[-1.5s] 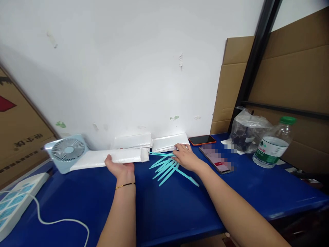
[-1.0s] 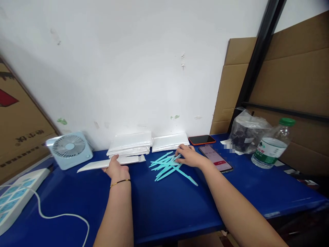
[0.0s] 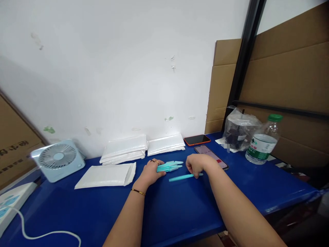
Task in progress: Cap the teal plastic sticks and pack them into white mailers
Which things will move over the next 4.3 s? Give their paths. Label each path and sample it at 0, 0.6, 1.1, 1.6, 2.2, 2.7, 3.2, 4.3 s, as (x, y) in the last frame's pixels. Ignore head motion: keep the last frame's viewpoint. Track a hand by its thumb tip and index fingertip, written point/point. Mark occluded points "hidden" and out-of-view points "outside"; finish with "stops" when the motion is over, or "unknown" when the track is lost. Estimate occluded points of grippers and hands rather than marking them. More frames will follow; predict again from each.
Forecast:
teal plastic stick: (185, 176) (171, 196) stops
teal plastic stick: hidden hidden hidden (163, 176) (166, 174) (164, 169) hidden hidden
left hand: (164, 173)/(164, 164) (166, 168)/(165, 163) (159, 165)/(162, 161) (157, 165)/(162, 163) (157, 167)/(159, 164) (162, 171)/(162, 171) (157, 167)/(157, 165) (163, 176)/(162, 176)
right hand: (200, 179)/(194, 174) (175, 167)/(171, 164) (177, 162)/(175, 159) (176, 174)/(175, 172) (178, 161)/(178, 160) (173, 169)/(173, 167) (181, 165)/(181, 163) (179, 174)/(180, 172)

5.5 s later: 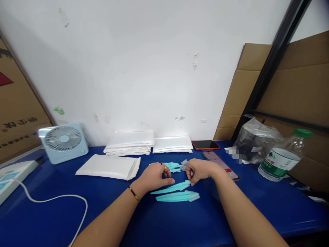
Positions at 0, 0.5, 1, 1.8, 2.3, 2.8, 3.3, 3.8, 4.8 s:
teal plastic stick: (170, 190) (169, 191) (172, 180) hidden hidden hidden hidden hidden hidden
teal plastic stick: hidden hidden hidden hidden (175, 192) (173, 178) (165, 178) stops
left hand: (174, 182)/(170, 179) (164, 169)/(162, 166) (168, 182)/(166, 182) (173, 188)/(171, 190) (164, 168)/(163, 169) (170, 180)/(167, 180) (177, 197)/(174, 188) (164, 168)/(162, 169) (161, 158)/(162, 158)
right hand: (195, 187)/(192, 182) (189, 167)/(188, 165) (185, 183)/(185, 178) (188, 173)/(188, 174) (189, 164)/(188, 164) (186, 177)/(186, 177) (189, 166)/(189, 168) (186, 163)/(184, 164) (183, 148)/(183, 151)

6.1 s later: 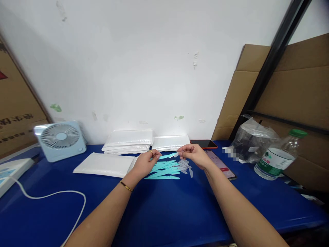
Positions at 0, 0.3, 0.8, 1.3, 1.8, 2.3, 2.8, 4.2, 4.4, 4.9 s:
teal plastic stick: (164, 156) (165, 157) (165, 158) (170, 185) (170, 186) stops
clear plastic cap: (177, 153) (177, 153) (176, 155) (183, 184) (183, 186) (184, 190) stops
clear plastic cap: hidden hidden hidden hidden hidden (182, 160) (181, 158) (175, 163) (174, 163) (173, 161)
left hand: (160, 156)/(160, 157) (159, 156)/(160, 157) (160, 157)/(161, 158) (168, 182)/(169, 184) (171, 182)/(174, 170) (159, 168)/(158, 169) (154, 159)/(155, 162) (158, 162)/(157, 164) (161, 162)/(159, 162) (163, 169)/(161, 171)
right hand: (181, 153)/(179, 151) (182, 153)/(179, 151) (179, 154)/(178, 153) (186, 179)/(184, 179) (189, 165)/(185, 165) (190, 163)/(189, 162) (185, 159)/(184, 159) (177, 164)/(175, 163) (183, 157)/(180, 156) (192, 152)/(189, 151)

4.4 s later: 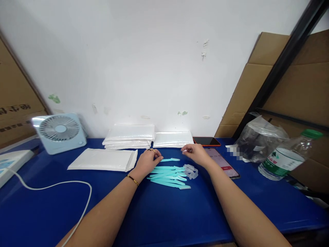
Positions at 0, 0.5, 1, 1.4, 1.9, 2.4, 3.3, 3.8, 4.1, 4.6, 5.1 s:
clear plastic cap: hidden (191, 150) (186, 157) (177, 160) (177, 160) hidden hidden hidden hidden hidden hidden
left hand: (162, 158)/(160, 158) (164, 166)/(163, 168) (162, 162)/(161, 163) (164, 162)/(163, 162) (164, 167)/(163, 167) (161, 161)/(159, 165) (158, 161)/(158, 164) (160, 161)/(159, 164) (167, 168)/(165, 165) (163, 164)/(162, 167) (162, 164)/(161, 166)
right hand: (185, 153)/(182, 152) (195, 149)/(191, 148) (187, 159)/(188, 157) (177, 163)/(176, 161) (188, 170)/(189, 168) (185, 163)/(184, 162) (184, 163)/(184, 162) (182, 164)/(181, 164) (186, 165)/(185, 163) (189, 168)/(189, 166) (183, 165)/(183, 165)

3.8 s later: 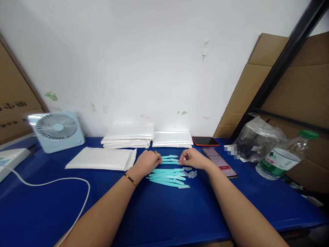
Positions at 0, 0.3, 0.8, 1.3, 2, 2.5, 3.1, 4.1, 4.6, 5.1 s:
clear plastic cap: hidden hidden hidden hidden (185, 175) (181, 166) (178, 164) hidden hidden hidden
clear plastic cap: hidden hidden hidden hidden hidden hidden hidden (185, 159) (181, 157) (176, 159)
left hand: (159, 160)/(159, 164) (167, 167)/(164, 164) (162, 164)/(161, 166) (162, 163)/(160, 165) (164, 171)/(163, 171) (160, 166)/(160, 169) (162, 164)/(161, 168) (164, 172)/(163, 173) (163, 162)/(162, 164) (164, 163)/(163, 165)
right hand: (181, 164)/(180, 163) (185, 165)/(185, 163) (188, 167)/(188, 165) (182, 165)/(182, 164) (189, 178)/(185, 175) (185, 165)/(185, 164) (183, 165)/(182, 166) (188, 159)/(187, 159) (183, 158)/(184, 160) (177, 162)/(177, 163)

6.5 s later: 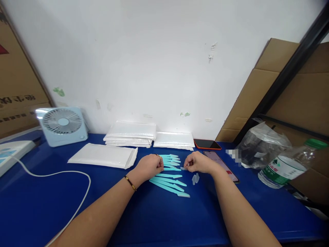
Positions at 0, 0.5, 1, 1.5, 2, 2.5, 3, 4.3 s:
teal plastic stick: hidden hidden (168, 175) (168, 173) (168, 168) hidden hidden hidden
teal plastic stick: (170, 180) (170, 180) (170, 180) (170, 180) (170, 180) (168, 171) (168, 170) hidden
clear plastic cap: hidden hidden (191, 160) (185, 174) (178, 168) hidden hidden hidden
left hand: (161, 169)/(161, 170) (161, 168)/(160, 169) (165, 175)/(164, 174) (164, 174)/(164, 173) (166, 170)/(166, 167) (163, 171)/(161, 171) stops
right hand: (190, 169)/(187, 171) (185, 170)/(182, 172) (194, 163)/(194, 161) (190, 176)/(186, 172) (183, 169)/(181, 165) (186, 172)/(185, 167) (186, 172)/(184, 172) (190, 180)/(186, 174)

